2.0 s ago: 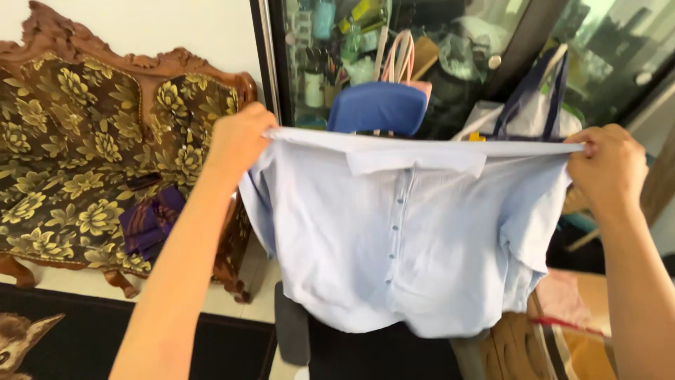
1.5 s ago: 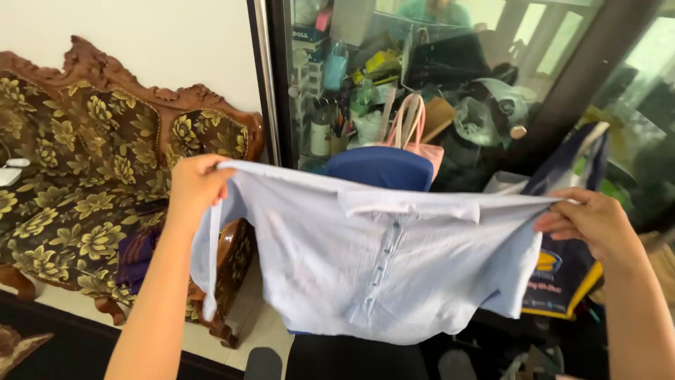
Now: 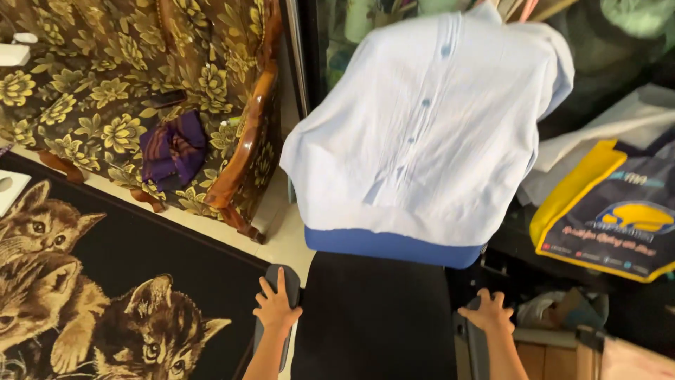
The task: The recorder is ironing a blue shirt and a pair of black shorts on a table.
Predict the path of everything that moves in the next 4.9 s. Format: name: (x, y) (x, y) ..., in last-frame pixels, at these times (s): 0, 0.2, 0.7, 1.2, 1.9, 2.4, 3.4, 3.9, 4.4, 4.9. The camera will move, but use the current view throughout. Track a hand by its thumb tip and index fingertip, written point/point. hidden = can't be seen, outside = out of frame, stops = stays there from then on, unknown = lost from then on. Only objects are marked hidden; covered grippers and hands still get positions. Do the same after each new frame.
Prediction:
light blue button shirt: (420, 132) (420, 132) (389, 158) (395, 157) (395, 157) hidden hidden hidden hidden hidden
left hand: (298, 310)/(278, 268) (298, 310)/(279, 267) (354, 247)/(348, 222) (363, 281)/(361, 271) outside outside outside outside outside unknown
right hand: (458, 312)/(478, 292) (460, 321)/(480, 301) (505, 215)/(511, 221) (533, 218)/(547, 213) outside outside unknown

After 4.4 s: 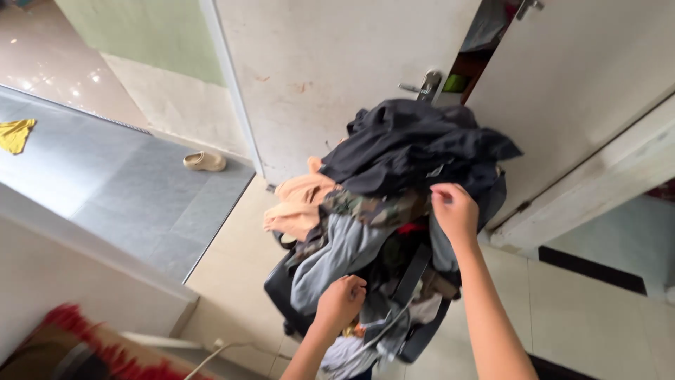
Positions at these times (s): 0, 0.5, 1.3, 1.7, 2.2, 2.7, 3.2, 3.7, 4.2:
black shorts with red and white stripes: (427, 153) (455, 173) (444, 195) outside outside outside outside outside outside
left hand: (361, 289)/(361, 282) (398, 259)/(397, 214) (397, 277)/(396, 247) (313, 374)/(301, 354) outside outside outside outside outside
right hand: (430, 193)/(432, 186) (478, 151)/(481, 154) (395, 293)/(389, 270) (372, 344)/(366, 330) outside outside outside outside outside

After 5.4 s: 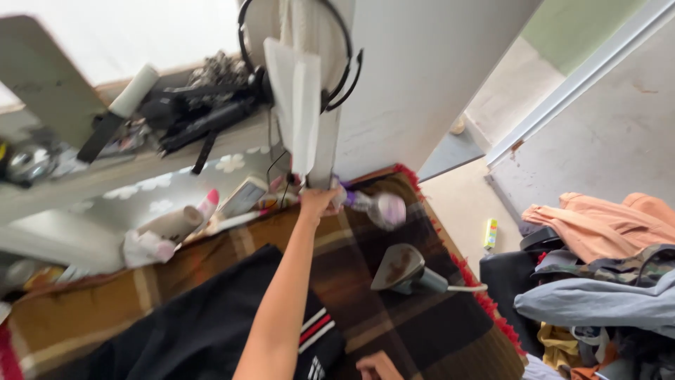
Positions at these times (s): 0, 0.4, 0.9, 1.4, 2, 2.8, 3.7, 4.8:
black shorts with red and white stripes: (216, 332) (216, 332) (216, 332) (216, 332) (212, 370) (208, 373) outside outside
grey and teal clothes iron: (408, 272) (408, 272) (408, 272) (408, 272) (358, 269) (339, 314) (140, 356) (263, 293)
clear spray bottle with purple nozzle: (374, 206) (300, 299) (390, 379) (303, 264) (274, 236) stops
left hand: (339, 194)/(335, 202) (280, 308)/(274, 311) outside outside outside outside outside outside

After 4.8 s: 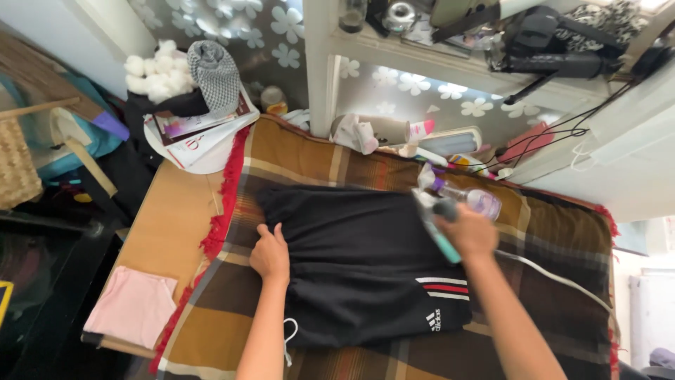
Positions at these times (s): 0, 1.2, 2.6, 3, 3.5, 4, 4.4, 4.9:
black shorts with red and white stripes: (359, 266) (379, 266) (384, 277) (391, 261) stops
grey and teal clothes iron: (439, 224) (488, 309) (583, 304) (583, 304) (583, 304) (583, 304) (583, 304) (549, 307)
clear spray bottle with purple nozzle: (469, 197) (469, 197) (469, 197) (495, 175) (512, 262) (535, 369) (560, 229) (535, 214)
left hand: (280, 222)/(266, 230) (305, 270)/(283, 270) (320, 181)/(318, 178) (311, 195)/(295, 187) (297, 224)/(296, 229) (299, 221)/(298, 229) (303, 215)/(296, 217) (305, 212)/(305, 220)
right hand: (433, 220)/(454, 215) (485, 308)/(501, 301) (460, 238)/(454, 230) (456, 175)/(455, 144) (474, 239)/(466, 228) (469, 321)/(468, 307) (514, 216)/(528, 184) (537, 297)/(555, 296)

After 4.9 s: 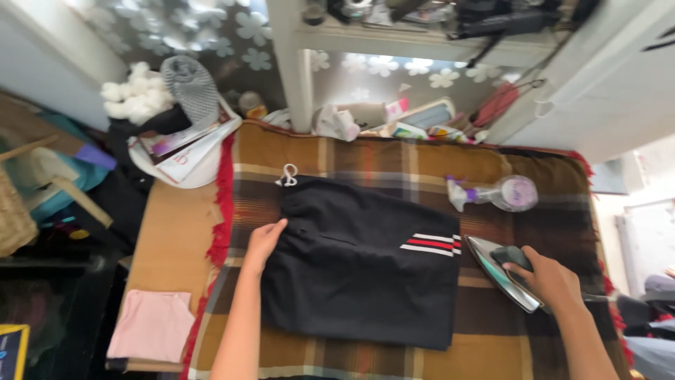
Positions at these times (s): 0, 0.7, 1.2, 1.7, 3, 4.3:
black shorts with red and white stripes: (361, 262) (353, 268) (358, 266) (354, 267) (362, 246) (362, 246)
grey and teal clothes iron: (506, 272) (335, 222) (389, 221) (333, 192) (347, 267) (386, 298)
left hand: (283, 223)/(285, 230) (292, 218)/(282, 219) (291, 217)/(283, 219) (289, 220)/(279, 221) (290, 234)/(275, 236) (290, 244)/(273, 241)
right hand: (503, 265)/(521, 262) (336, 228)/(350, 218) (380, 224)/(396, 213) (332, 202)/(346, 193) (348, 271)/(358, 259) (388, 300)/(399, 296)

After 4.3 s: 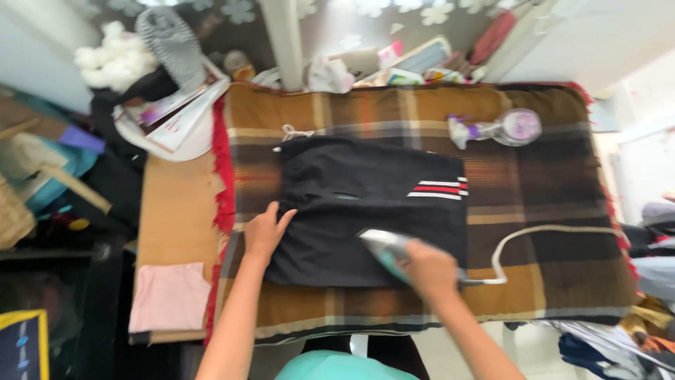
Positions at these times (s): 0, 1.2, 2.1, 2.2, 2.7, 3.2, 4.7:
black shorts with red and white stripes: (367, 211) (329, 213) (331, 220) (330, 223) (386, 244) (376, 245) outside
grey and teal clothes iron: (395, 256) (524, 247) (524, 247) (524, 247) (524, 247) (524, 247) hidden
left hand: (293, 212)/(275, 211) (272, 196)/(308, 194) (371, 155)/(362, 140) (378, 153)/(365, 140) (419, 154)/(412, 151) (357, 252)/(327, 233) outside
right hand: (398, 259)/(409, 254) (316, 244)/(318, 208) (354, 266)/(367, 265) (358, 270)/(371, 277) (426, 289)/(439, 295) (396, 252)/(408, 227) outside

